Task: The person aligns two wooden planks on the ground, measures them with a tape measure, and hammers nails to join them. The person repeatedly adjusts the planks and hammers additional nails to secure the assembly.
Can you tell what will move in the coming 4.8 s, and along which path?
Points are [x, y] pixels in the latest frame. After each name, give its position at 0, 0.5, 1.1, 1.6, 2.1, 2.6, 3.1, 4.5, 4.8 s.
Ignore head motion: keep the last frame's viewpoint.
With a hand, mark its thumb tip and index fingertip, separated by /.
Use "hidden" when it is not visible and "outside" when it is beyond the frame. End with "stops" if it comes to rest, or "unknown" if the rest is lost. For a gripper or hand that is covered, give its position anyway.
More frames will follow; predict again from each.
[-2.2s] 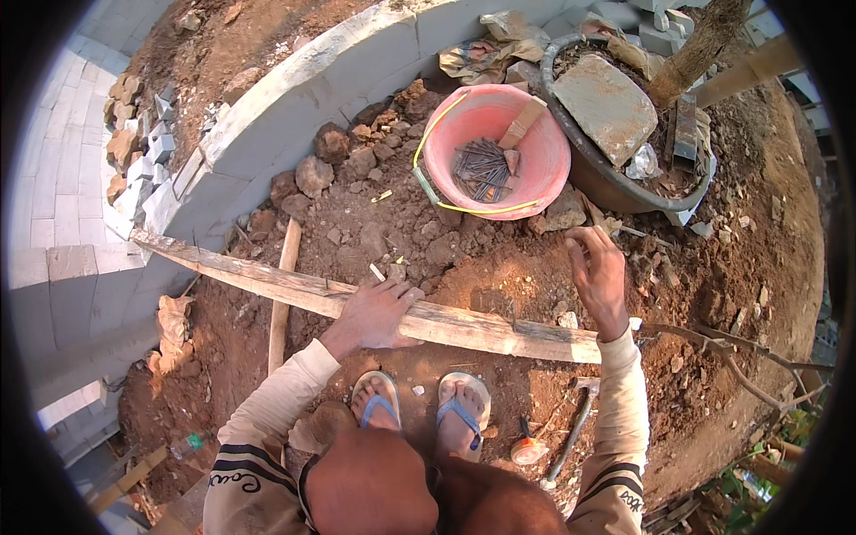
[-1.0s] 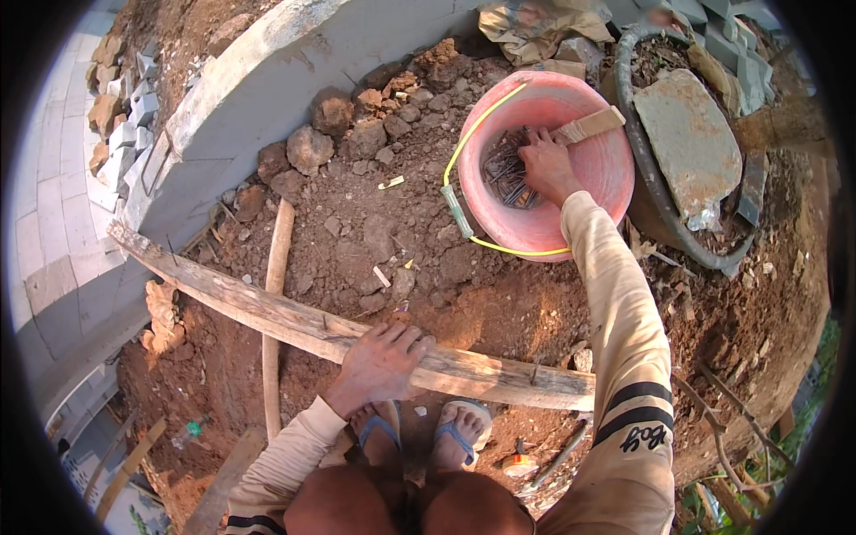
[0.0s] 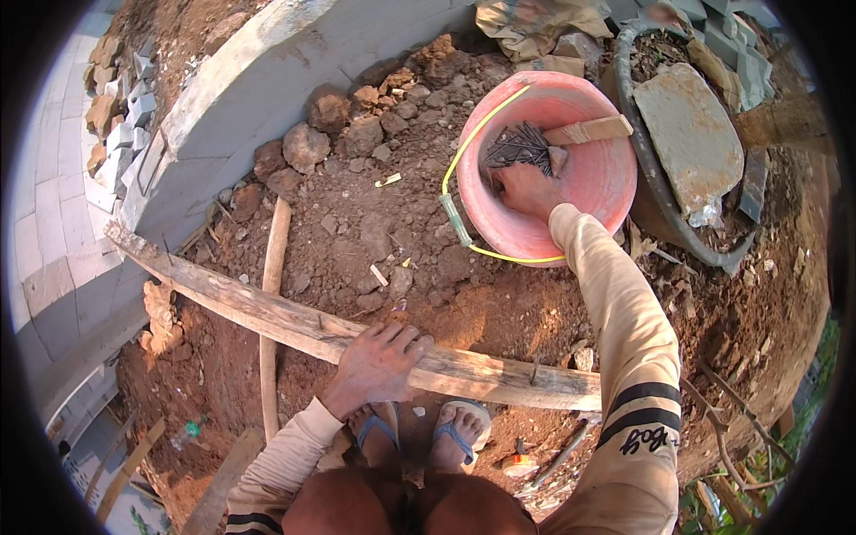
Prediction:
long wooden planks nailed together: [348, 342] [347, 342] [348, 343] [348, 343] [348, 343] [353, 342] [360, 335] [373, 323] [373, 324]
pink bucket with yellow handle: [546, 167] [548, 171] [547, 183] [548, 186] [548, 181] [544, 160] stops
wooden-handled trowel: [580, 134] [580, 134] [580, 134] [591, 187] [594, 185] [596, 164] [589, 180] stops
metal nail: hidden hidden hidden hidden hidden hidden [545, 124] [551, 352] [542, 365]
left hand: [419, 390]/[424, 341] [421, 389]/[424, 341] [421, 390]/[425, 341] [423, 392]/[424, 341] [416, 387]/[425, 342] [416, 381]/[425, 336] [411, 366]/[430, 327] [421, 359]/[428, 310] [421, 357]/[430, 306]
right hand: [505, 193]/[494, 177] [508, 169]/[507, 156] [520, 174]/[512, 159] [539, 157]/[545, 138] [540, 158]/[539, 140] [533, 149]/[530, 150] [543, 143]/[550, 140] [554, 357]/[553, 348] [548, 370]/[548, 364]

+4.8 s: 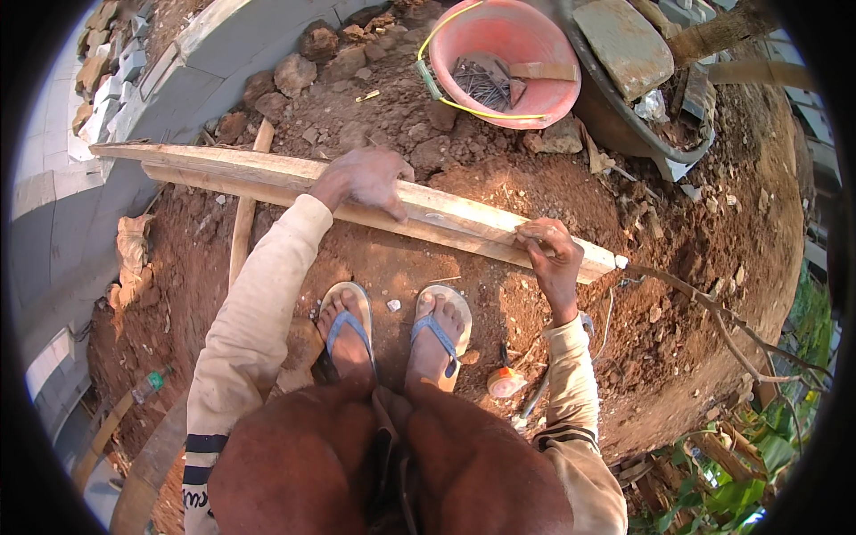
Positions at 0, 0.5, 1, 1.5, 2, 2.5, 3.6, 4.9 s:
long wooden planks nailed together: [350, 193] [350, 191] [349, 191] [348, 195] [349, 196] [348, 197] [389, 210] [369, 203]
claw hammer: [539, 389] [539, 389] [539, 389] [539, 389] [539, 389] [539, 389] [554, 345] [516, 310]
metal nail: [518, 233] [516, 235] [514, 235] [537, 236] [517, 245] [513, 249] [496, 238] [492, 240]
left hand: [396, 223]/[405, 181] [396, 223]/[403, 184] [395, 223]/[404, 182] [394, 231]/[402, 189] [394, 233]/[401, 190] [396, 237]/[410, 187] [484, 250]/[489, 243] [483, 250]/[491, 241]
right hand: [524, 239]/[523, 230] [519, 240]/[529, 225] [519, 240]/[523, 234] [543, 236]/[550, 228] [527, 249]/[531, 243] [525, 253]/[532, 246] [564, 347]/[575, 348] [522, 366]/[543, 339]

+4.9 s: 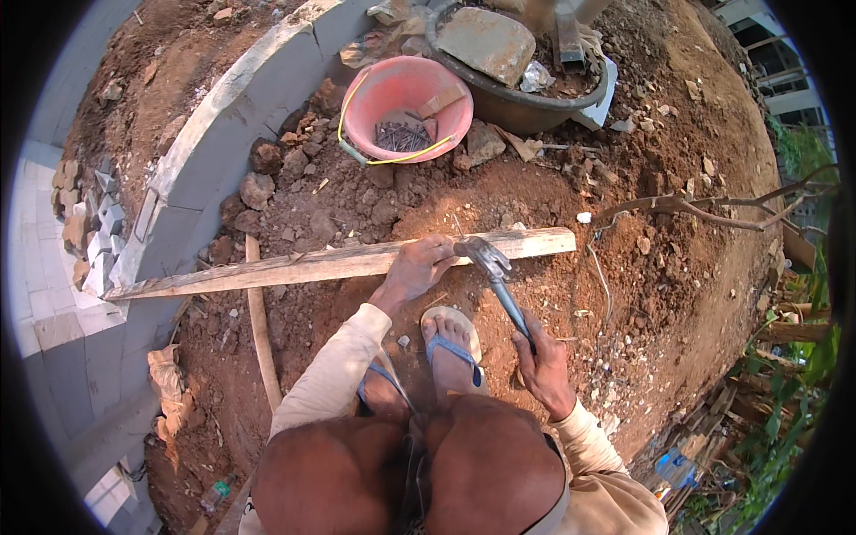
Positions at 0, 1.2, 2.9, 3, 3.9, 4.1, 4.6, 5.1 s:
long wooden planks nailed together: [348, 263] [419, 241] [416, 243] [416, 243] [441, 244] [432, 242] [456, 245] [415, 239]
claw hammer: [510, 302] [614, 313] [708, 409] [689, 402] [577, 380] [563, 440] [541, 451] [541, 451]
left hand: [452, 263]/[456, 253] [469, 261]/[479, 237] [470, 261]/[477, 245] [470, 261]/[477, 245] [467, 255]/[480, 234] [467, 269]/[482, 232] [420, 264]/[452, 222] [405, 246]/[435, 222]
right hand: [520, 335]/[527, 305] [594, 351]/[601, 336] [661, 402]/[641, 391] [645, 397]/[629, 385] [566, 398]/[548, 408] [554, 448]/[541, 459] [581, 436]/[592, 447] [602, 414]/[625, 409]

